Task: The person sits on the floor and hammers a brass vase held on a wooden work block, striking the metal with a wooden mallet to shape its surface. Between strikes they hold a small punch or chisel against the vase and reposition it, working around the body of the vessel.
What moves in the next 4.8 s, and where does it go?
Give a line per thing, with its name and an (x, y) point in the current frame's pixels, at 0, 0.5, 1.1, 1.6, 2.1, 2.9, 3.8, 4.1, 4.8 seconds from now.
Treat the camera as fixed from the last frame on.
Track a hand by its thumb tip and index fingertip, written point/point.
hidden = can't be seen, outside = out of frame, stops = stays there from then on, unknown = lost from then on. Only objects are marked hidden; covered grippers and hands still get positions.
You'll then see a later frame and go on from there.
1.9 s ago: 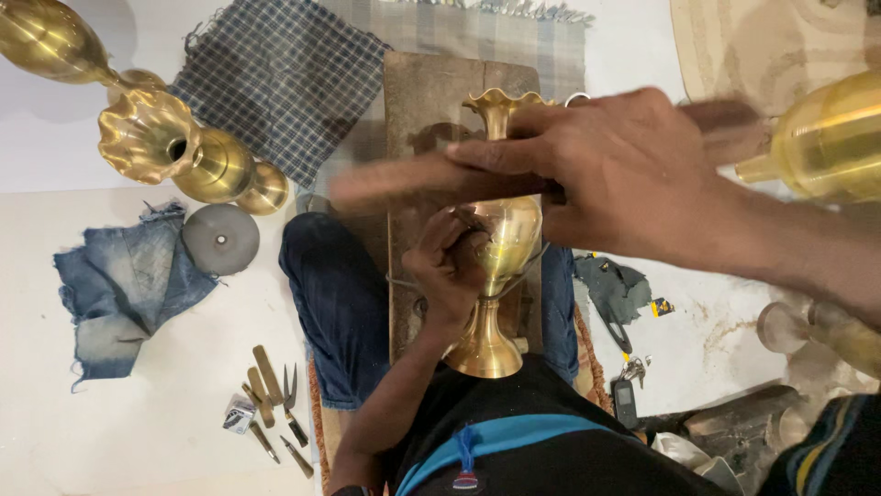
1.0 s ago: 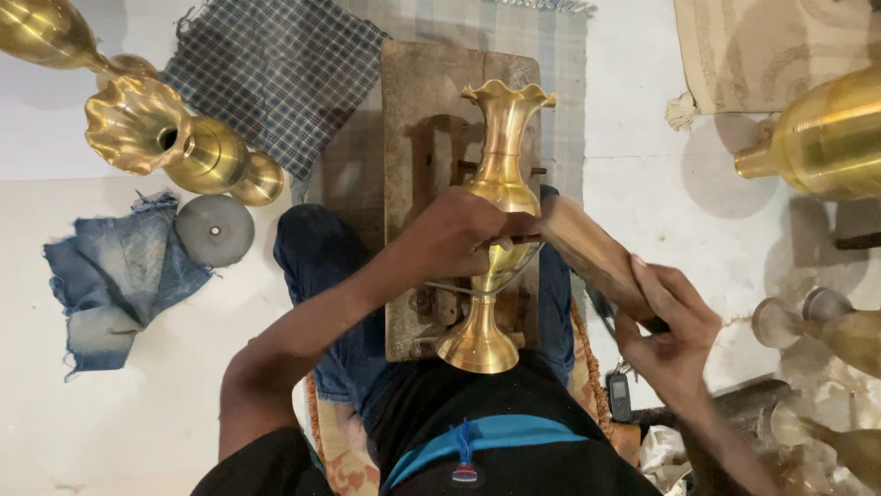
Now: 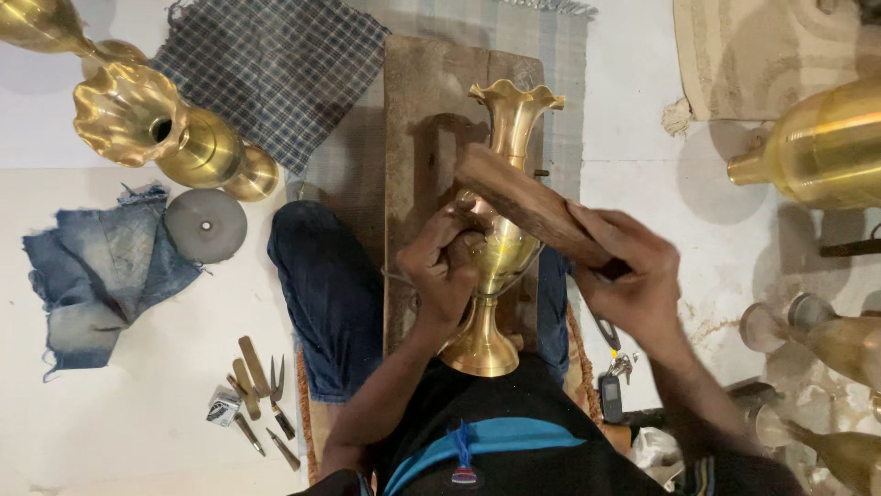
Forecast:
wooden mallet stick: (557, 223) (595, 149) (572, 272) (549, 318) (572, 330) (569, 226) (635, 260) (600, 314) (562, 319)
small metal chisel: hidden hidden (509, 224) (524, 263) (523, 266) (459, 237) (498, 241) (511, 257) (518, 254)
left hand: (464, 233)/(478, 215) (468, 240)/(469, 210) (499, 240)/(533, 194) (508, 255)/(547, 260) (501, 255)/(540, 260) (442, 243)/(451, 218) (483, 260)/(512, 230) (481, 261)/(533, 251) (493, 255)/(542, 250)
right hand: (586, 265)/(582, 200) (610, 188)/(497, 139) (549, 313)/(570, 265) (542, 353)/(569, 306) (567, 340)/(593, 330) (589, 272)/(593, 201) (620, 308)/(626, 243) (588, 343)/(607, 306) (535, 340)/(567, 306)

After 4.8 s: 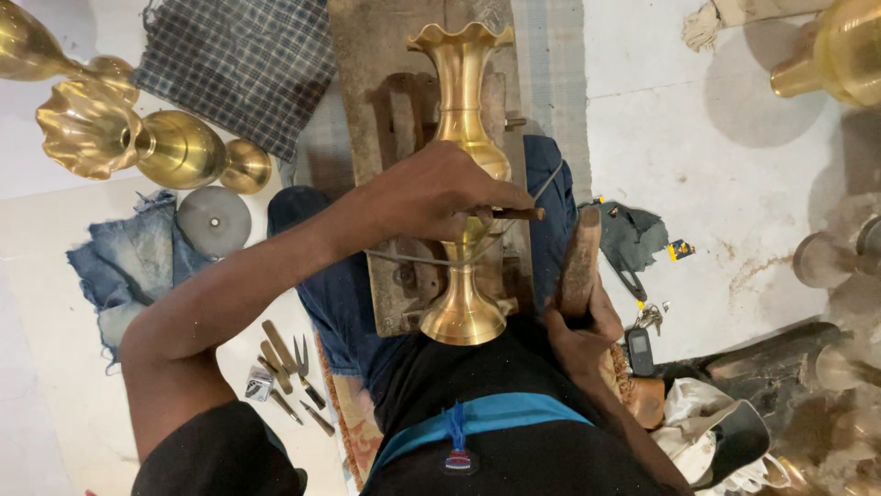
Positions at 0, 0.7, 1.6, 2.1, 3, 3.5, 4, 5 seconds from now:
wooden mallet stick: (578, 276) (558, 284) (539, 208) (534, 158) (579, 188) (581, 278) (487, 360) (625, 264)
small metal chisel: (509, 214) (504, 227) (428, 206) (441, 206) (462, 205) (489, 230) (414, 170) (527, 207)
left hand: (484, 218)/(534, 206) (467, 210)/(533, 221) (434, 214)/(438, 205) (432, 213)/(428, 196) (445, 237)/(468, 188) (457, 243)/(507, 221) (427, 165)/(429, 140) (504, 212)/(556, 198)
right hand: (551, 299)/(582, 261) (548, 298)/(570, 278) (569, 253)/(555, 185) (564, 196)/(466, 146) (608, 230)/(590, 161) (563, 307)/(585, 264) (511, 351)/(502, 311) (589, 304)/(598, 287)

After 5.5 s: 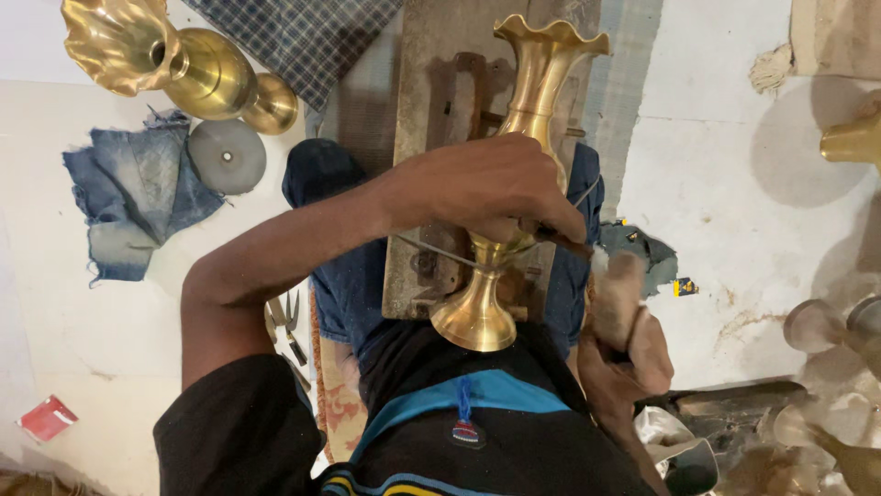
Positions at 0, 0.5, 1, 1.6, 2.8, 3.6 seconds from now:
wooden mallet stick: (615, 314) (730, 246) (672, 181) (668, 174) (630, 219) (628, 321)
small metal chisel: (559, 241) (529, 210) (505, 199) hidden (510, 198) (475, 180)
left hand: (528, 223)/(580, 236) (501, 219)/(549, 192) (492, 223)/(504, 186) (462, 204)/(472, 189) (480, 224)/(516, 185) (482, 179)/(502, 155)
right hand: (595, 326)/(626, 312) (672, 287)/(706, 250) (688, 231)/(676, 142) (636, 207)/(536, 128) (629, 271)/(646, 196) (570, 318)/(598, 302)

